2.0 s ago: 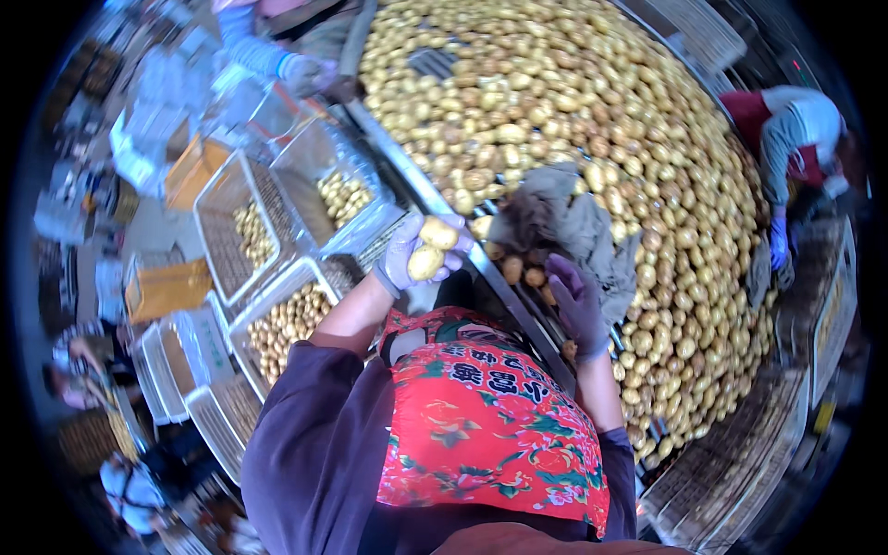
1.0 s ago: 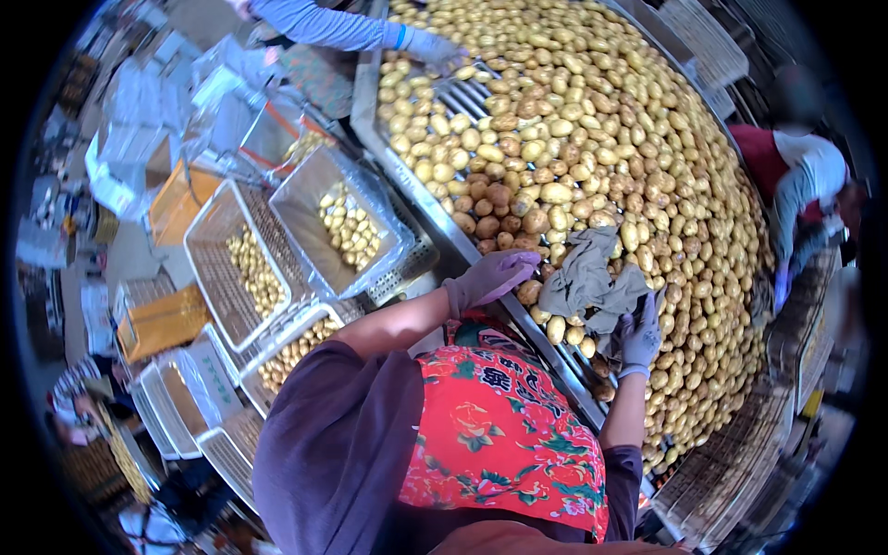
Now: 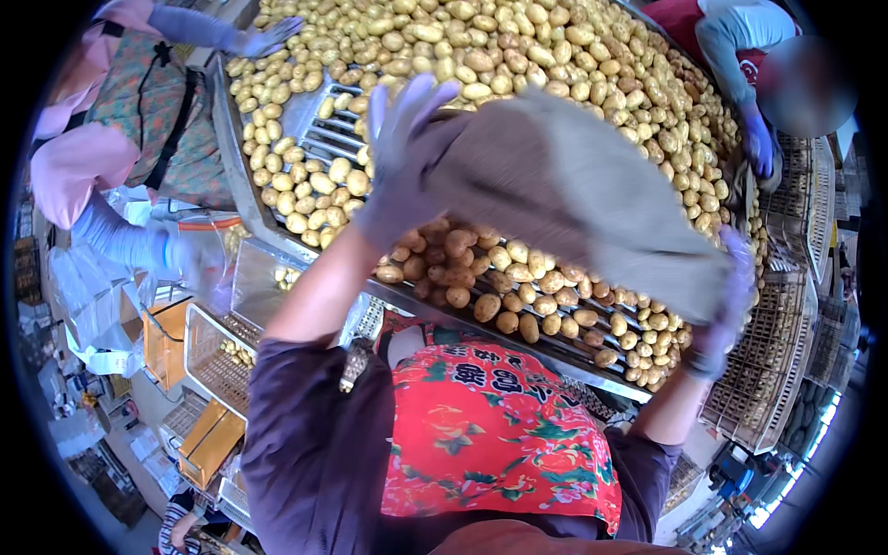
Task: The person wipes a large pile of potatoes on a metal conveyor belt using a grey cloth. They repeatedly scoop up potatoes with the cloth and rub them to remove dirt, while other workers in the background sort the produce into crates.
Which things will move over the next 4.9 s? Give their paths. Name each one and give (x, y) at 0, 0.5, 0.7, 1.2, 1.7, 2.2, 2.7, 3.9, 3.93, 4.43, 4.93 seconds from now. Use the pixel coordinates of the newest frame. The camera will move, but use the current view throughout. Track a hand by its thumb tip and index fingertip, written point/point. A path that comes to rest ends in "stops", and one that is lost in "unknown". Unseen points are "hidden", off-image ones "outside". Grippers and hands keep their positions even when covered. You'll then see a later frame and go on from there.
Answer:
grey cloth: (569, 194) (476, 120) (478, 210) (605, 152) (650, 119) (583, 150) (530, 111) (507, 123) (509, 114) (518, 75) (503, 154)
left hand: (485, 177)/(479, 131) (455, 134)/(458, 96) (437, 244)/(455, 208) (584, 93)/(590, 70) (617, 116)/(637, 98) (543, 166)/(550, 148) (490, 77)/(500, 49) (480, 135)/(478, 104) (477, 122)/(474, 97) (484, 44)/(485, 21) (459, 141)/(479, 101)
right hand: (714, 289)/(739, 243) (506, 152)/(507, 113) (526, 251)/(522, 226) (643, 179)/(625, 174) (635, 143)/(666, 121) (584, 195)/(598, 172) (515, 127)/(543, 97) (519, 171)/(525, 143) (519, 154)/(524, 127) (504, 104)/(535, 73) (522, 180)/(530, 154)

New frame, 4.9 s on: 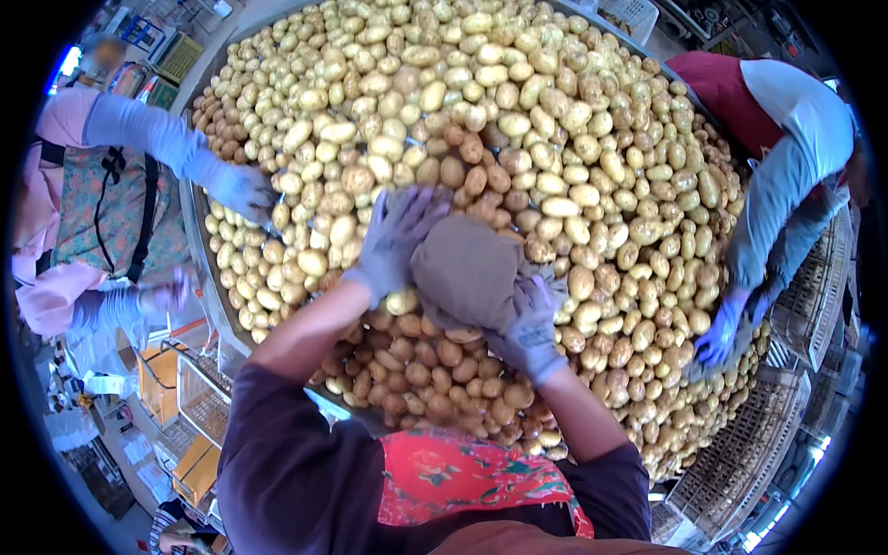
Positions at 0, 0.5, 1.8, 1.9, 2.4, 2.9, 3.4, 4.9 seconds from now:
grey cloth: (469, 272) (467, 356) (468, 328) (467, 327) (468, 322) (474, 318) (481, 302) (438, 211)
small handful of yellow potatoes: hidden hidden hidden hidden (392, 186) (432, 238) hidden hidden
left hand: (422, 249)/(444, 203) (422, 344)/(441, 325) (423, 190)/(415, 170) (416, 177)/(408, 159) (398, 198)/(395, 174) (448, 254)/(448, 231) (212, 409)/(212, 400) (402, 213)/(400, 165)
right hand: (488, 306)/(501, 272) (504, 385)/(518, 344) (477, 353)/(494, 315) (476, 351)/(493, 315) (476, 345)/(495, 307) (483, 342)/(502, 299) (491, 323)/(511, 286) (490, 250)/(489, 215)

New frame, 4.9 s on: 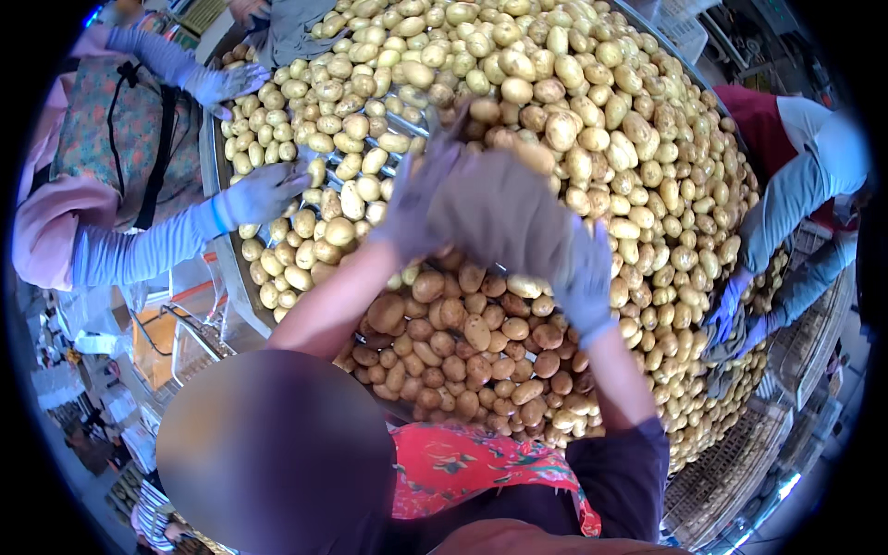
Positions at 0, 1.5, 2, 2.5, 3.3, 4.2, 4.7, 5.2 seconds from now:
grey cloth: (499, 208) (498, 243) (366, 262) (392, 292) (502, 411) (514, 394) (503, 357) (512, 343)
left hand: (456, 203)/(464, 153) (464, 282)/(458, 257) (329, 231)/(303, 205) (401, 268)/(385, 232) (435, 303)/(441, 260) (484, 387)/(520, 382) (448, 409)/(471, 386) (464, 393)/(474, 365)
right hand: (547, 257)/(555, 223) (480, 289)/(484, 255) (348, 333)/(351, 272) (409, 358)/(424, 317) (588, 531)/(567, 474) (516, 423)/(534, 404) (510, 426)/(510, 401) (531, 406)/(526, 388)

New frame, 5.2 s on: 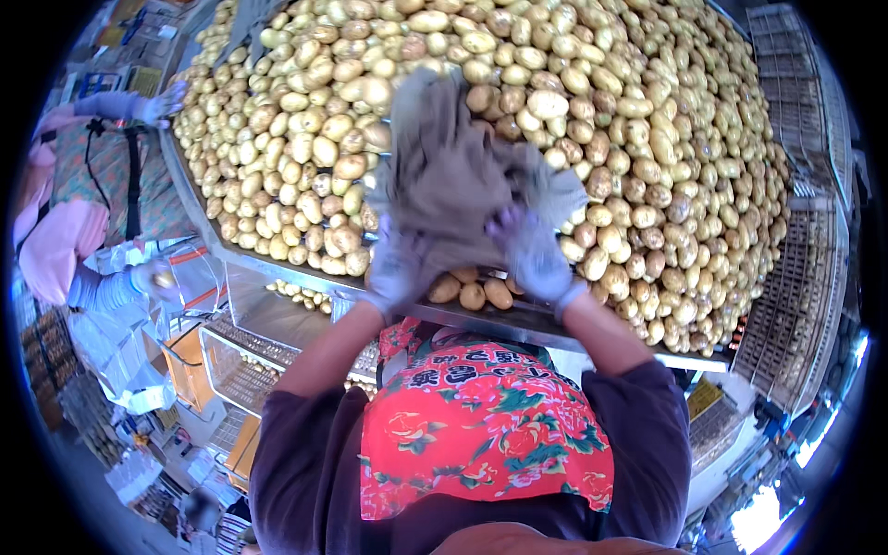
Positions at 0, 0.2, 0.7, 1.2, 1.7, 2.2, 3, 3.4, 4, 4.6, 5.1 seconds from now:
grey cloth: (458, 180) (467, 155) (380, 166) (408, 193) (587, 149) (590, 147) (587, 144) (597, 141) (588, 136) (629, 261) (494, 96)
left hand: (434, 257)/(432, 220) (446, 186)/(440, 165) (326, 161)/(292, 140) (367, 231)/(349, 188) (484, 262)/(487, 221) (358, 202)/(354, 180) (362, 190)/(356, 173) (257, 305)/(251, 270) (231, 305)/(239, 287) (580, 167)/(572, 117) (466, 110)/(461, 54)
right hand: (516, 250)/(493, 223) (491, 215)/(484, 181) (395, 205)/(372, 163) (447, 226)/(417, 197) (684, 146)/(658, 114) (579, 178)/(588, 144) (573, 179)/(582, 144) (580, 167)/(597, 137) (589, 152)/(610, 125) (673, 382)/(696, 278) (512, 135)/(519, 70)

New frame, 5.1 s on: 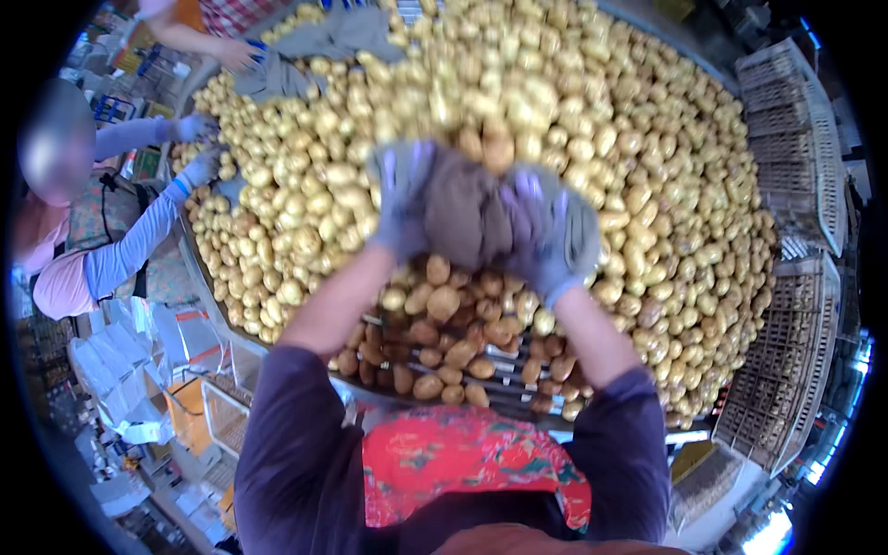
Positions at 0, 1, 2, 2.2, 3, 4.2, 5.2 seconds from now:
grey cloth: (479, 211) (454, 296) (464, 326) (521, 296) (511, 232) (469, 347) (474, 267)
left hand: (454, 221)/(450, 166) (413, 322)/(404, 276) (408, 317)/(404, 285) (466, 269)/(463, 220) (470, 254)/(484, 203) (423, 354)/(430, 320) (443, 295)/(441, 250)
right hand: (495, 248)/(502, 188) (480, 338)/(476, 302) (482, 355)/(486, 325) (559, 338)/(580, 305) (518, 269)/(534, 221) (501, 373)/(500, 342) (510, 298)/(503, 252)

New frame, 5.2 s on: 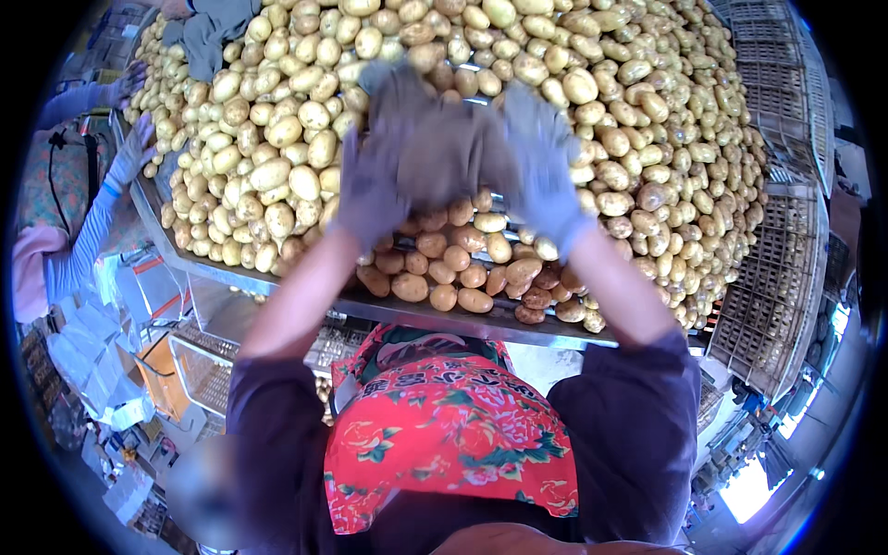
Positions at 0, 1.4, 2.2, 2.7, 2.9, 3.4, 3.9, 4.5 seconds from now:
grey cloth: (447, 146) (341, 124) (299, 111) (318, 128) (383, 228) (497, 105) (499, 90) (440, 127)
left hand: (411, 182)/(407, 128) (290, 107)/(269, 72) (268, 137)/(257, 102) (296, 134)/(269, 101) (343, 252)/(338, 206) (400, 100)/(387, 54) (465, 100)/(462, 62) (418, 159)/(417, 117)
right hand: (490, 181)/(481, 128) (356, 151)/(344, 116) (361, 133)/(350, 98) (348, 166)/(324, 124) (421, 253)/(400, 219) (564, 128)/(589, 73) (523, 128)/(525, 79) (475, 182)/(480, 142)

